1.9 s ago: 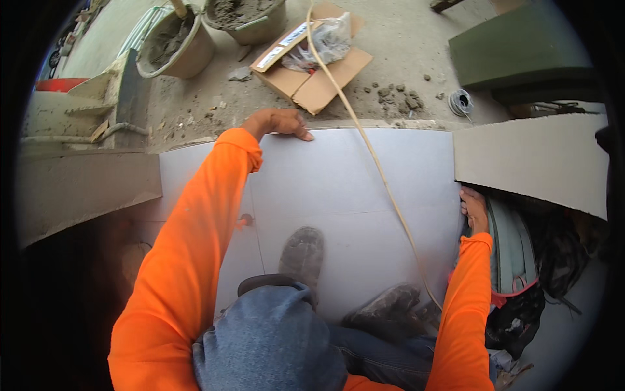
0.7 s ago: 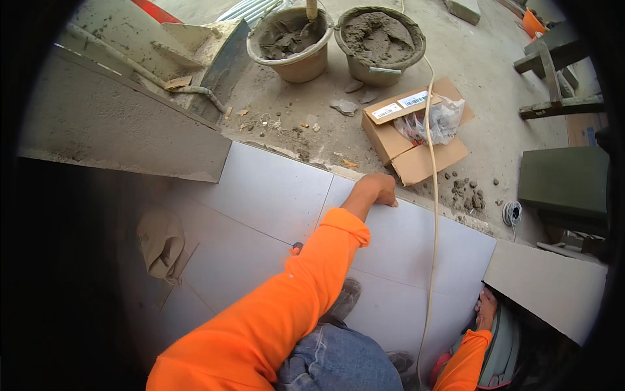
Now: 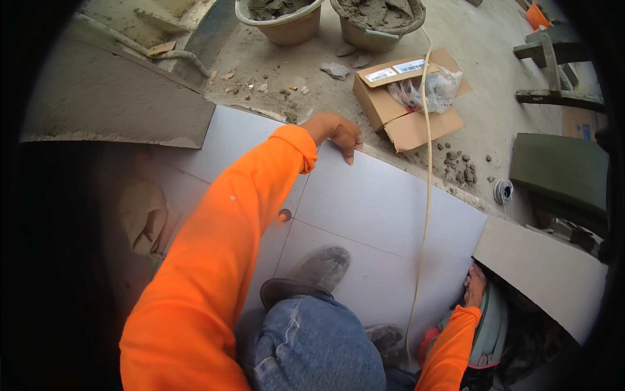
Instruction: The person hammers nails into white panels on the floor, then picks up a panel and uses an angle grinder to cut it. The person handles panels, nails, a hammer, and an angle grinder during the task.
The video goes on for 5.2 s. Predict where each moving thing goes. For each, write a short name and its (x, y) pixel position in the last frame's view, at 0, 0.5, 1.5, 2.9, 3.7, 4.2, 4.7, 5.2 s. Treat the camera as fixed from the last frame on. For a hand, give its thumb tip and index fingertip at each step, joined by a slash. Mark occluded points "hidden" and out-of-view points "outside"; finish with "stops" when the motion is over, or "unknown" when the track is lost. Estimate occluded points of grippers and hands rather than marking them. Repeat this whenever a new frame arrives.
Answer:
notched white tile panel: (389, 207) (393, 205) (392, 205) (390, 208) (399, 221) (400, 217) (405, 218) (396, 212)
left hand: (350, 164)/(353, 158) (349, 156)/(350, 153) (349, 153)/(348, 152) (279, 154)/(272, 147) (301, 175)/(300, 149) (300, 177)/(299, 146) (303, 180)/(300, 148) (328, 214)/(325, 176)

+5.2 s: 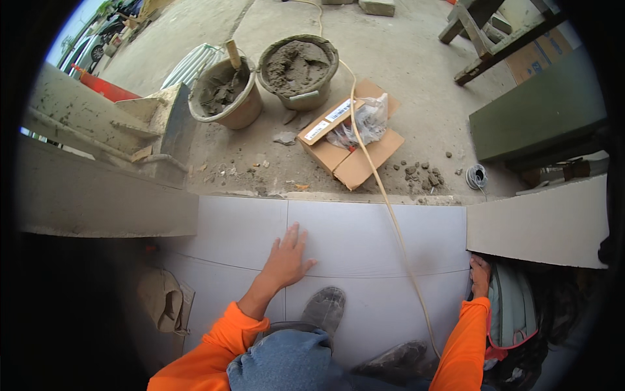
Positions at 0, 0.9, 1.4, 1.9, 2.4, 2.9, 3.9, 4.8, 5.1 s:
notched white tile panel: (379, 240) (381, 240) (379, 240) (378, 242) (378, 250) (378, 247) (379, 242) (366, 251) (340, 253)
left hand: (313, 262)/(301, 231) (346, 194)/(330, 198) (346, 205)/(332, 207) (337, 218)/(331, 213) (318, 217)/(321, 206) (287, 205)/(282, 200) (305, 269)/(309, 276) (293, 283)/(302, 271) (260, 296)/(268, 276)
right hand: (471, 258)/(470, 256) (468, 255)/(468, 255) (467, 254)/(468, 255) (467, 254)/(471, 253) (468, 266)/(472, 265) (470, 266)/(472, 265) (472, 253)/(471, 253) (465, 259)/(462, 260) (447, 260)/(445, 261)

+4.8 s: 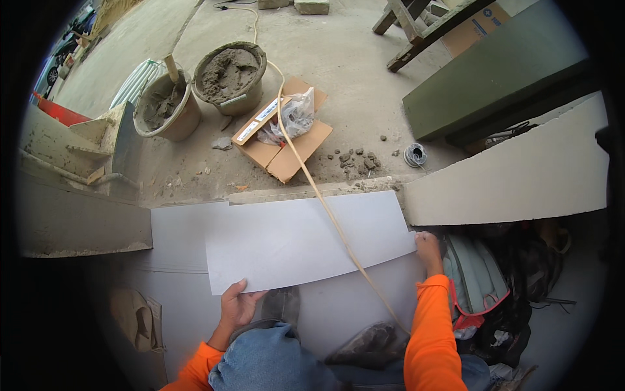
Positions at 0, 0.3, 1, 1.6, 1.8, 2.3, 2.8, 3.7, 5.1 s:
notched white tile panel: (311, 240) (284, 245) (128, 238) (336, 106) (351, 145) (385, 165) (389, 173) (368, 192) (334, 179)
left hand: (243, 279)/(251, 268) (211, 294)/(218, 275) unknown
right hand: (417, 235)/(415, 238) (398, 239)/(396, 240) (311, 169)/(294, 177) (494, 316)/(593, 216) (445, 361)/(589, 278) (488, 382)/(573, 230) (520, 360)/(553, 280) (428, 331)/(431, 299) (389, 321)/(400, 291)

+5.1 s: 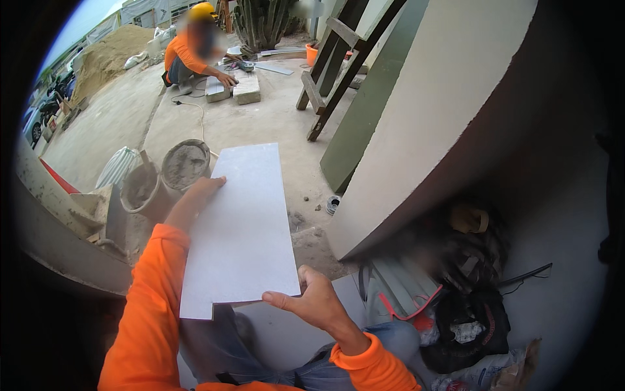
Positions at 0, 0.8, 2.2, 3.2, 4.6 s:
notched white tile panel: (242, 227) (191, 218) (258, 69) (283, 94) (253, 90)
green angle grinder: (245, 65) (245, 65) (245, 65) (246, 73) (252, 51)
left hand: (224, 180)/(218, 190) (161, 180)/(179, 205) (239, 47)/(237, 55) (239, 77)/(248, 74) (256, 49)/(254, 52)
right hand: (267, 296)/(286, 286) (157, 299)/(212, 312) (292, 39)/(295, 50) (294, 86)/(291, 93) (258, 72)/(262, 77)

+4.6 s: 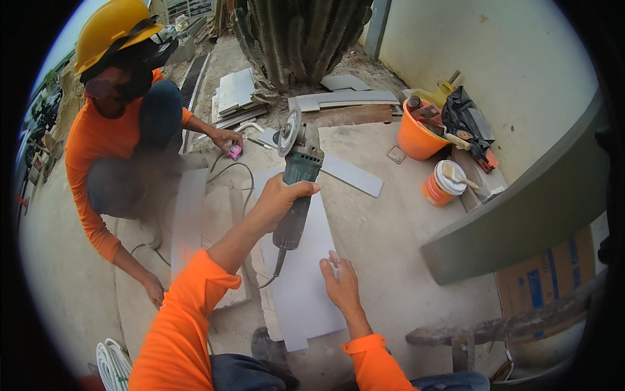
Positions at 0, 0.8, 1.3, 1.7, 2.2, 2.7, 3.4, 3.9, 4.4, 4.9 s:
notched white tile panel: (303, 262) (302, 245) (302, 245) (302, 245) (302, 245) (283, 253) (274, 256) (279, 259) (281, 257) (284, 256)
green angle grinder: (298, 188) (323, 239) (296, 239) (308, 232) (351, 231) (332, 188) (311, 169) stops
left hand: (317, 186)/(308, 191) (319, 225)/(326, 231) (273, 228)/(301, 235) (285, 219)/(310, 226) (334, 212)/(352, 231) (283, 247)/(266, 207) (271, 260)/(260, 209) (274, 260)/(262, 208) unknown
right hand: (325, 263)/(332, 254) (313, 275)/(314, 263) (284, 278)/(294, 267) (292, 267)/(297, 257) (330, 254)/(336, 246) (313, 210)/(327, 207) (294, 188)/(307, 187) stops

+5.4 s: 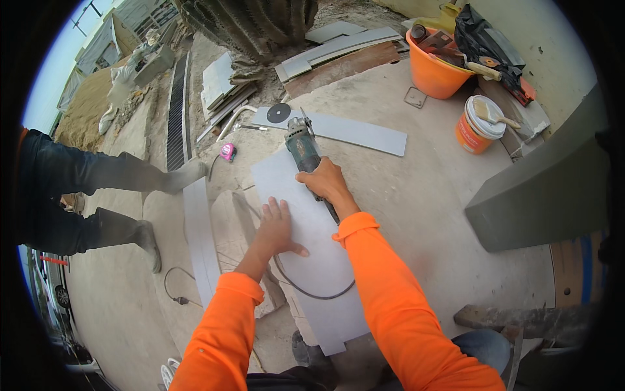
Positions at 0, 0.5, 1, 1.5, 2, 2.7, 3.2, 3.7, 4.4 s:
green angle grinder: (304, 152) (304, 151) (304, 151) (304, 152) (305, 153) (306, 158) (308, 161) (308, 166) (311, 172)
right hand: (301, 177)/(319, 170) (300, 178)/(318, 172) (300, 179)/(318, 172) (300, 181)/(317, 175) (301, 182)/(315, 176) (302, 187)/(320, 182) (306, 193)/(319, 185) (305, 196)/(323, 190) (309, 205)/(326, 198)

